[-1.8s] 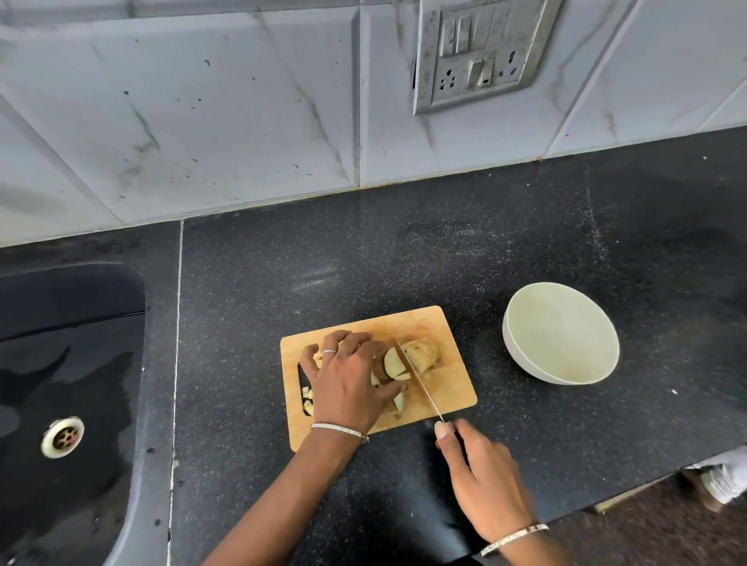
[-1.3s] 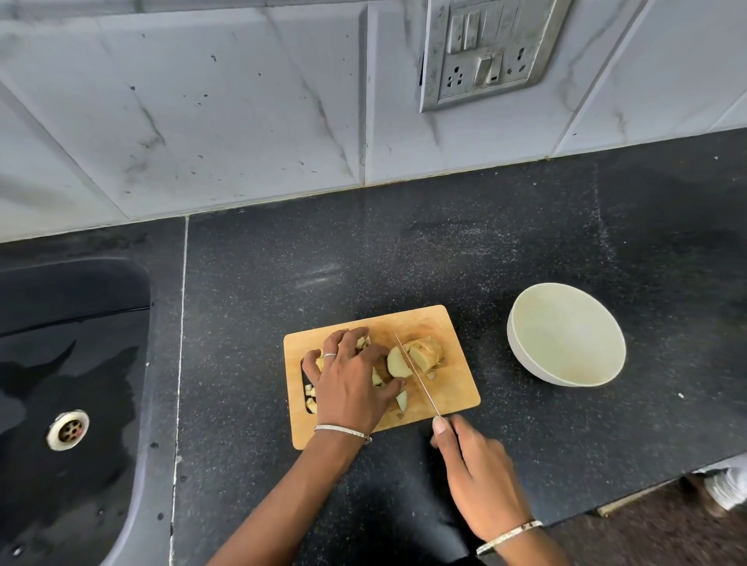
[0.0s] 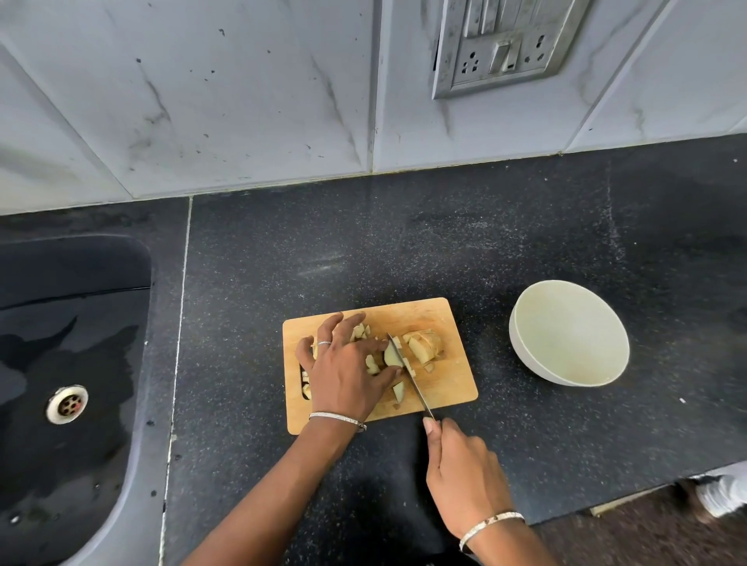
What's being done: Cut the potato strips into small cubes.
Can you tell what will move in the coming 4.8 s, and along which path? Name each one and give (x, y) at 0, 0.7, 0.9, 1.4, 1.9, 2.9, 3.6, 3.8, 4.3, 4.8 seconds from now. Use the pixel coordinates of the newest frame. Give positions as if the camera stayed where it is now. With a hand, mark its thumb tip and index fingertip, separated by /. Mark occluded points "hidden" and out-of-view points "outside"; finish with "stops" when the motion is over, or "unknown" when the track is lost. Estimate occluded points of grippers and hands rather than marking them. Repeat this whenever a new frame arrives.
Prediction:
kitchen knife: (421, 397) (416, 395) (414, 393) (406, 393) (431, 399) (432, 392) (412, 390) (411, 392) (468, 403) (472, 397)
left hand: (400, 368)/(384, 346) (394, 366)/(383, 353) (394, 366)/(385, 352) (390, 364)/(382, 352) (390, 368)/(384, 347) (377, 350)/(368, 346) (377, 344)/(364, 334) (381, 370)/(405, 358) (391, 339)/(381, 335) (435, 355)/(414, 331)
right hand: (430, 418)/(434, 442) (430, 417)/(429, 442) (426, 414)/(430, 445) (411, 413)/(421, 428) (452, 423)/(450, 457) (444, 408)/(446, 439) (427, 411)/(427, 449) (427, 410)/(439, 435) (493, 432)/(493, 445) (488, 426)/(481, 445)

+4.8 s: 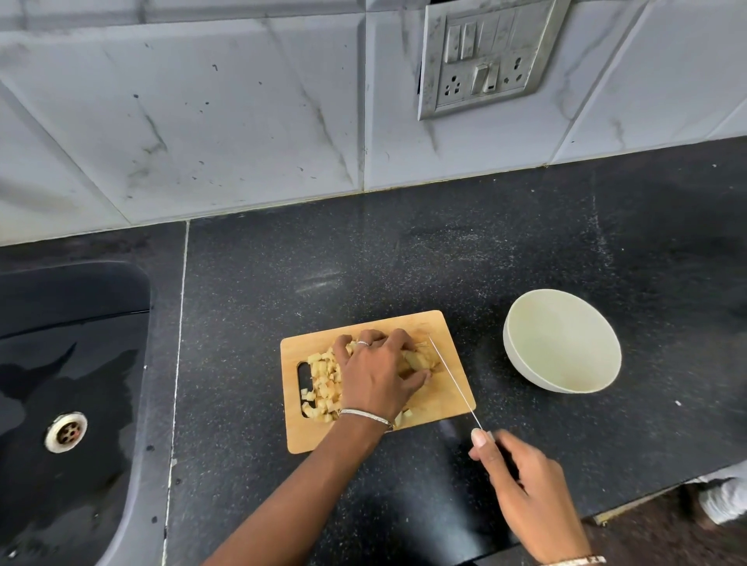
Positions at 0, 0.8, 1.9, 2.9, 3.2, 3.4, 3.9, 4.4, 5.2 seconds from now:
kitchen knife: (469, 408) (444, 406) (414, 394) (418, 405) (418, 403) (416, 403) (410, 397) (433, 405) (431, 400)
wedge-shaped potato slice: (413, 362) (397, 368) (395, 367) (392, 368) (394, 368) (394, 369) (392, 369) hidden hidden
left hand: (431, 367)/(410, 345) (405, 379)/(391, 348) (402, 374)/(388, 351) (396, 374)/(383, 360) (395, 372)/(385, 360) (391, 372)/(386, 361) (391, 371)/(385, 361) (393, 367)/(381, 357) (393, 362)/(394, 352)
right hand: (485, 437)/(481, 457) (459, 430)/(459, 456) (423, 411)/(422, 421) (437, 428)/(434, 451) (434, 423)/(434, 442) (429, 420)/(427, 442) (420, 411)/(416, 426) (452, 419)/(451, 467) (450, 417)/(442, 456)

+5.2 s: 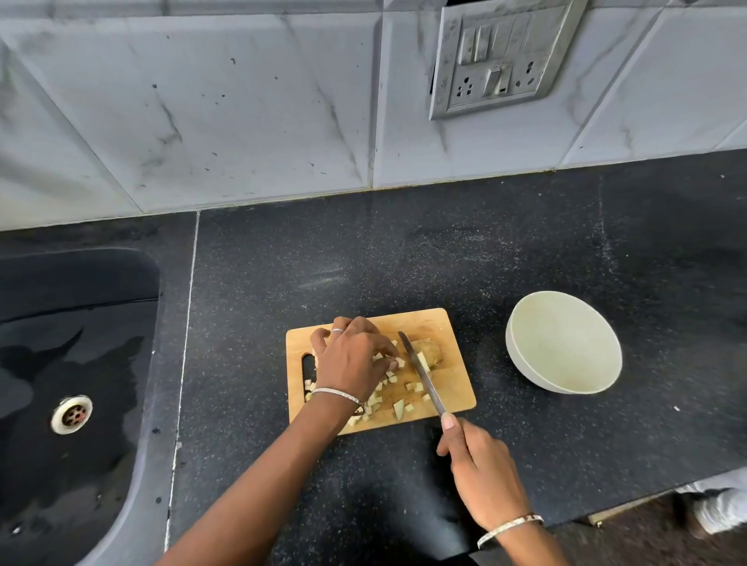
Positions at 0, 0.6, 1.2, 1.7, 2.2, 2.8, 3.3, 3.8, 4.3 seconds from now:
kitchen knife: (433, 394) (435, 393) (435, 392) (419, 399) (412, 399) (449, 423) (455, 420) (454, 429) (454, 406)
pile of potato cubes: (369, 394) (369, 394) (369, 394) (369, 394) (369, 394) (369, 394) (352, 368) (353, 367) (330, 374)
left hand: (396, 357)/(397, 347) (402, 350)/(409, 345) (393, 342)/(386, 346) (390, 340)/(386, 344) (381, 360)/(389, 361) (371, 348)/(363, 347) (406, 428)/(389, 411) (396, 419)/(389, 412) (410, 363)/(409, 355)
right hand: (451, 412)/(442, 450) (453, 411)/(445, 450) (452, 410)/(445, 449) (434, 413)/(431, 449) (432, 417)/(449, 438) (472, 452)/(478, 471) (473, 448)/(470, 470) (469, 457)/(467, 478) (467, 431)/(461, 452)

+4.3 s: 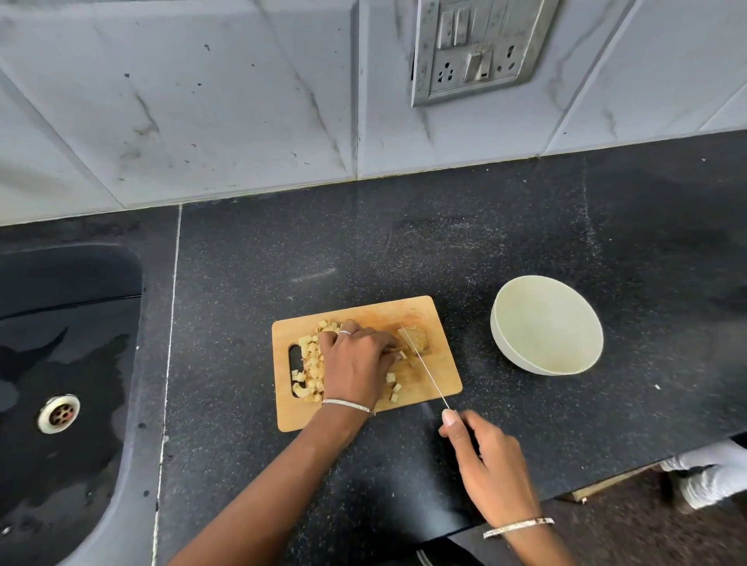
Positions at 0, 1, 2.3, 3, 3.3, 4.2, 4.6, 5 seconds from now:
kitchen knife: (439, 391) (421, 394) (417, 397) (443, 398) (431, 396) (414, 397) (432, 414) (423, 394)
left hand: (396, 350)/(395, 342) (378, 349)/(381, 349) (378, 350)/(377, 354) (387, 347)/(398, 342) (392, 348)/(384, 341) (377, 346)/(382, 345) (383, 348)/(379, 346) (381, 343)/(382, 337)
right hand: (451, 414)/(447, 436) (428, 411)/(434, 424) (425, 414)/(433, 438) (462, 418)/(467, 453) (448, 411)/(448, 448) (423, 412)/(427, 438) (445, 436)/(458, 457) (436, 412)/(438, 447)

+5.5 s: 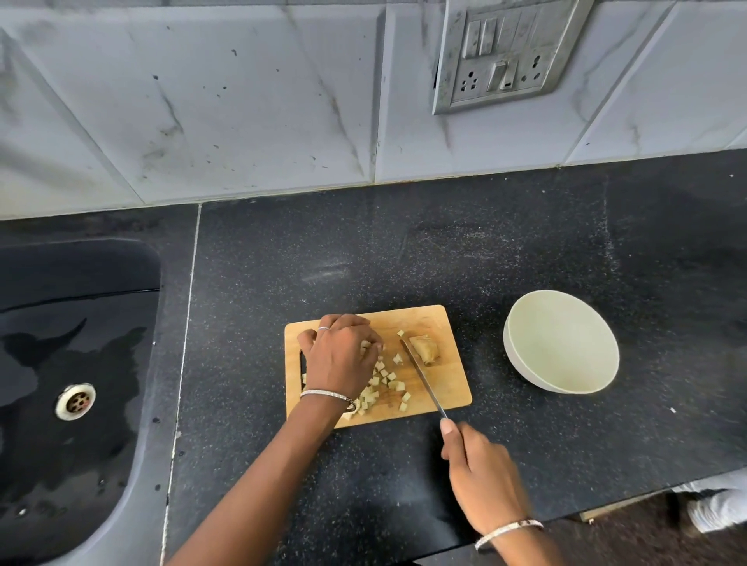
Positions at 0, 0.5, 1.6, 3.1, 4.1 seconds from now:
kitchen knife: (434, 399) (417, 390) (479, 403) (436, 393) (431, 389)
left hand: (377, 340)/(381, 342) (344, 337)/(370, 331) (409, 331)/(414, 315) (404, 356)/(400, 333) (403, 351)/(402, 332)
right hand: (449, 417)/(446, 451) (426, 407)/(425, 439) (487, 441)/(476, 467) (446, 415)/(440, 437) (440, 410)/(432, 441)

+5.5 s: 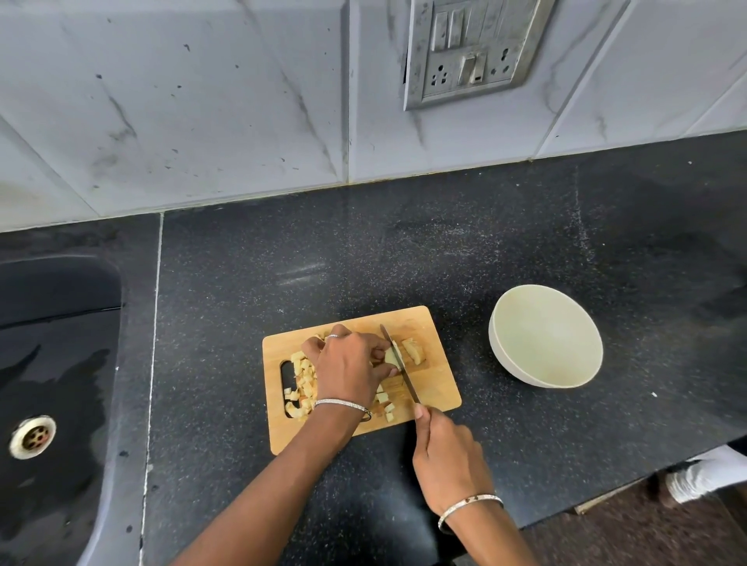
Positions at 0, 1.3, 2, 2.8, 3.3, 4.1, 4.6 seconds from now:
kitchen knife: (410, 387) (403, 389) (416, 408) (411, 394) (406, 396) (424, 393) (422, 391)
left hand: (397, 360)/(387, 338) (387, 356)/(383, 348) (381, 356)/(377, 346) (385, 357)/(381, 347) (373, 354)/(372, 350) (388, 354)/(389, 333) (387, 346)/(382, 339)
right hand: (420, 403)/(410, 417) (414, 408)/(404, 426) (423, 429)/(433, 441) (423, 407)/(420, 456) (420, 412)/(417, 449) (438, 409)/(431, 455) (435, 408)/(428, 448)

